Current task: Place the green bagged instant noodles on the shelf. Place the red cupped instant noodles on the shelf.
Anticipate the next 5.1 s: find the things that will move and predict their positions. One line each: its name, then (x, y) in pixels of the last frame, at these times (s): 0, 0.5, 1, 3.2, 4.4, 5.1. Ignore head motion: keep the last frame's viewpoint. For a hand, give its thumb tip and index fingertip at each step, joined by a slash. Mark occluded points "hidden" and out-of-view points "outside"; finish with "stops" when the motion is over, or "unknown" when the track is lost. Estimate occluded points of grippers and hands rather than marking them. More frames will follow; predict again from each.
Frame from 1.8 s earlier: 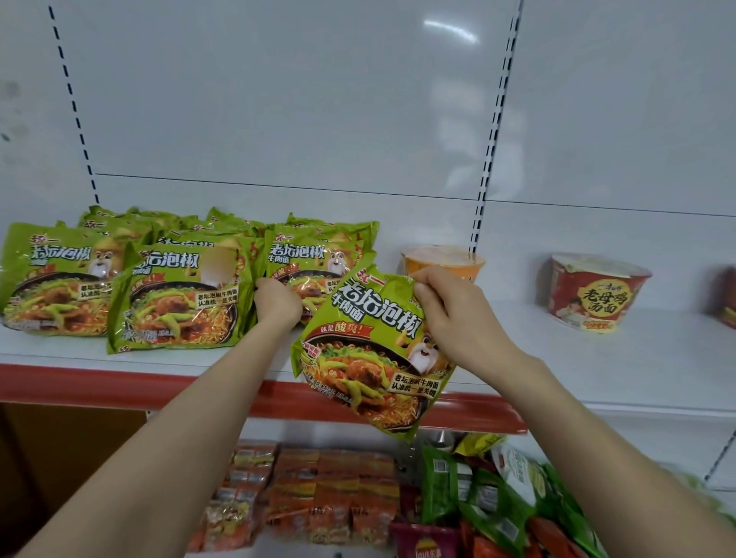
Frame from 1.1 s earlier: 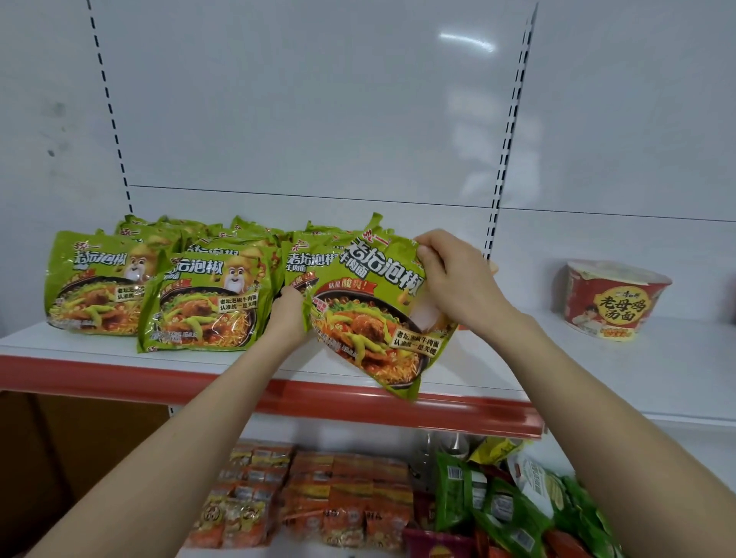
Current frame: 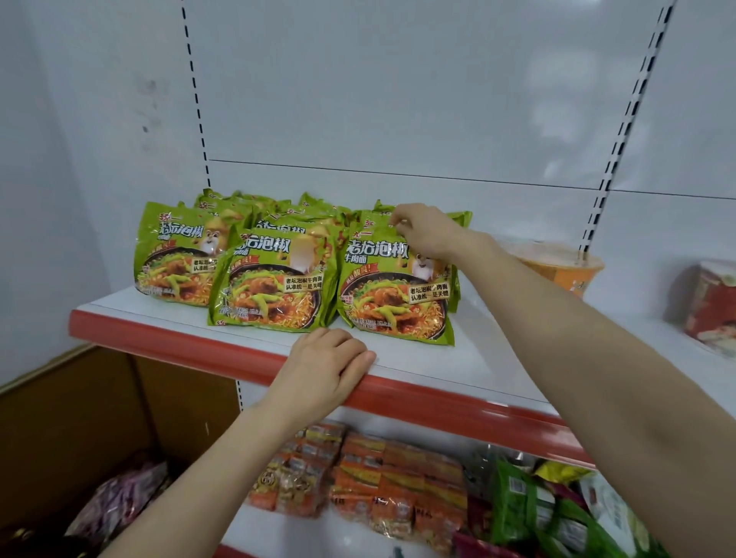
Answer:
green instant noodle bag: (396, 282) (390, 279) (397, 264) hidden hidden hidden
left hand: (372, 345)/(366, 357) (372, 344)/(364, 358) (372, 343)/(365, 358) outside outside outside
right hand: (403, 221)/(390, 219) (370, 312)/(368, 279) (386, 308)/(375, 275) outside outside outside

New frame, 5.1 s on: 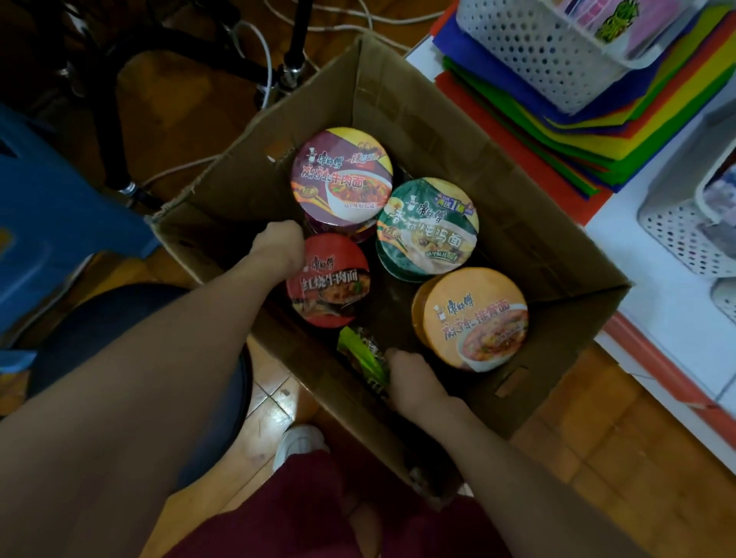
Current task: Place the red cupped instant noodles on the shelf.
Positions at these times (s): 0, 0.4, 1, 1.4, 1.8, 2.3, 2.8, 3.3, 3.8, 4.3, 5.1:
green instant noodle bag: (365, 359) (446, 393) hidden hidden hidden hidden hidden hidden hidden hidden hidden
red instant noodle cup: (329, 280) (332, 239) hidden hidden hidden hidden hidden hidden hidden hidden hidden
left hand: (298, 251)/(291, 253) (273, 205)/(258, 229) unknown
right hand: (393, 375)/(385, 364) (490, 409)/(457, 362) unknown

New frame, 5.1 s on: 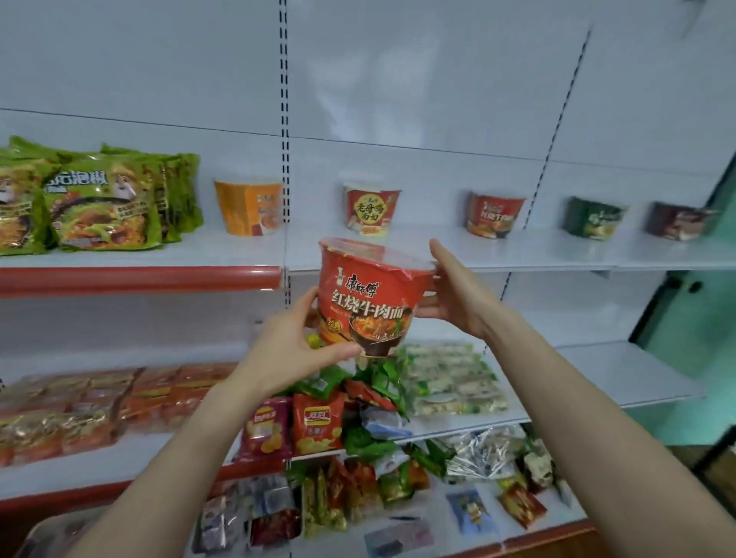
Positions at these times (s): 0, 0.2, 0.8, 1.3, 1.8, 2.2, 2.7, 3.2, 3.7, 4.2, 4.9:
red instant noodle cup: (370, 297) (443, 294) (531, 260) (541, 225) (580, 182) (567, 171) (561, 211) (539, 213) (541, 212) (556, 209) hidden
red instant noodle cup: (493, 215) (493, 215) (493, 215) (493, 215) (493, 215) (493, 215) (504, 213) (489, 214) (492, 213) (510, 210) hidden
left hand: (367, 349)/(337, 281) (448, 334)/(413, 281) (539, 290)/(508, 260) (542, 249)/(516, 218) (584, 205)/(560, 190) (565, 192)/(536, 178) (514, 210)/(489, 197) (504, 221)/(477, 212) (503, 222)/(481, 217) (522, 222)/(501, 217) (275, 406)/(243, 413)
right hand: (424, 241)/(403, 271) (496, 245)/(465, 269) (583, 229)/(548, 240) (565, 222)/(554, 215) (598, 181)/(593, 172) (577, 170)/(582, 157) (568, 208)/(573, 196) (549, 212)/(549, 202) (550, 213)/(551, 206) (556, 218)/(556, 225) (247, 317)/(240, 309)

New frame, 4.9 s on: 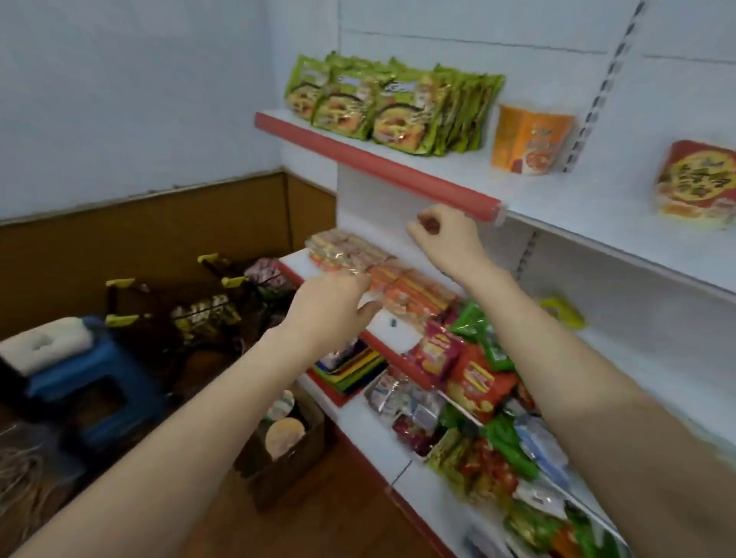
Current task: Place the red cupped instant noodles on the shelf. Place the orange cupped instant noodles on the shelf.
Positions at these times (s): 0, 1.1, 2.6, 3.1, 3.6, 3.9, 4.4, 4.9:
orange instant noodle cup: (284, 437) (284, 437) (286, 425) (279, 398) (269, 327) (270, 285) (323, 246) (433, 272)
orange instant noodle cup: hidden hidden (274, 456) (257, 433) (230, 349) (222, 290) (260, 225) (345, 217)
left hand: (382, 298)/(366, 290) (214, 372)/(210, 376) (268, 456)/(267, 459) (246, 434)/(247, 434) (215, 353)/(218, 356) (205, 295)/(202, 296) (244, 214)/(244, 218) (320, 194)/(322, 204)
right hand: (411, 221)/(416, 215) (271, 355)/(281, 357) (299, 417)/(302, 421) (294, 395)/(297, 402) (290, 329)/(290, 336) (290, 286)/(302, 298) (358, 249)/(357, 258) (498, 276)/(497, 287)

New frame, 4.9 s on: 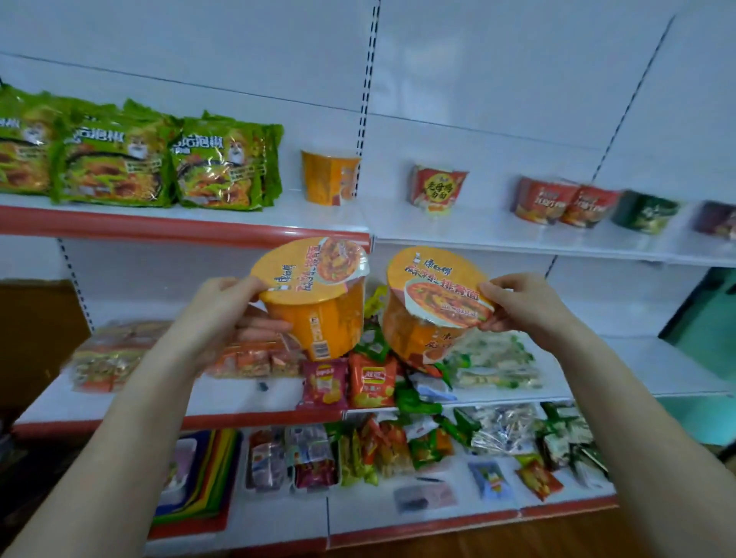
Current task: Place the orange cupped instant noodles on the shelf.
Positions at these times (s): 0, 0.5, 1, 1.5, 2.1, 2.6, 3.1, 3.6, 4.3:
orange instant noodle cup: (435, 303) (528, 261) (488, 195) (475, 175) (474, 152) (470, 150) (462, 142) (451, 136) (422, 119)
orange instant noodle cup: (314, 295) (415, 227) (393, 182) (392, 190) (393, 185) (389, 181) (386, 178) (394, 180) (391, 185)
left hand: (268, 283)/(272, 293) (372, 211)/(380, 223) (365, 162)/(367, 167) (370, 170)/(373, 177) (377, 165)/(374, 168) (370, 156)/(369, 163) (367, 151)/(372, 164) (386, 165)/(388, 170) (370, 153)/(378, 162)
right hand: (478, 285)/(471, 292) (559, 245)/(549, 257) (525, 191)/(515, 201) (510, 171)/(503, 177) (501, 147)/(495, 157) (494, 145)/(487, 155) (487, 137)/(480, 148) (475, 132)/(471, 142) (444, 115)/(439, 124)

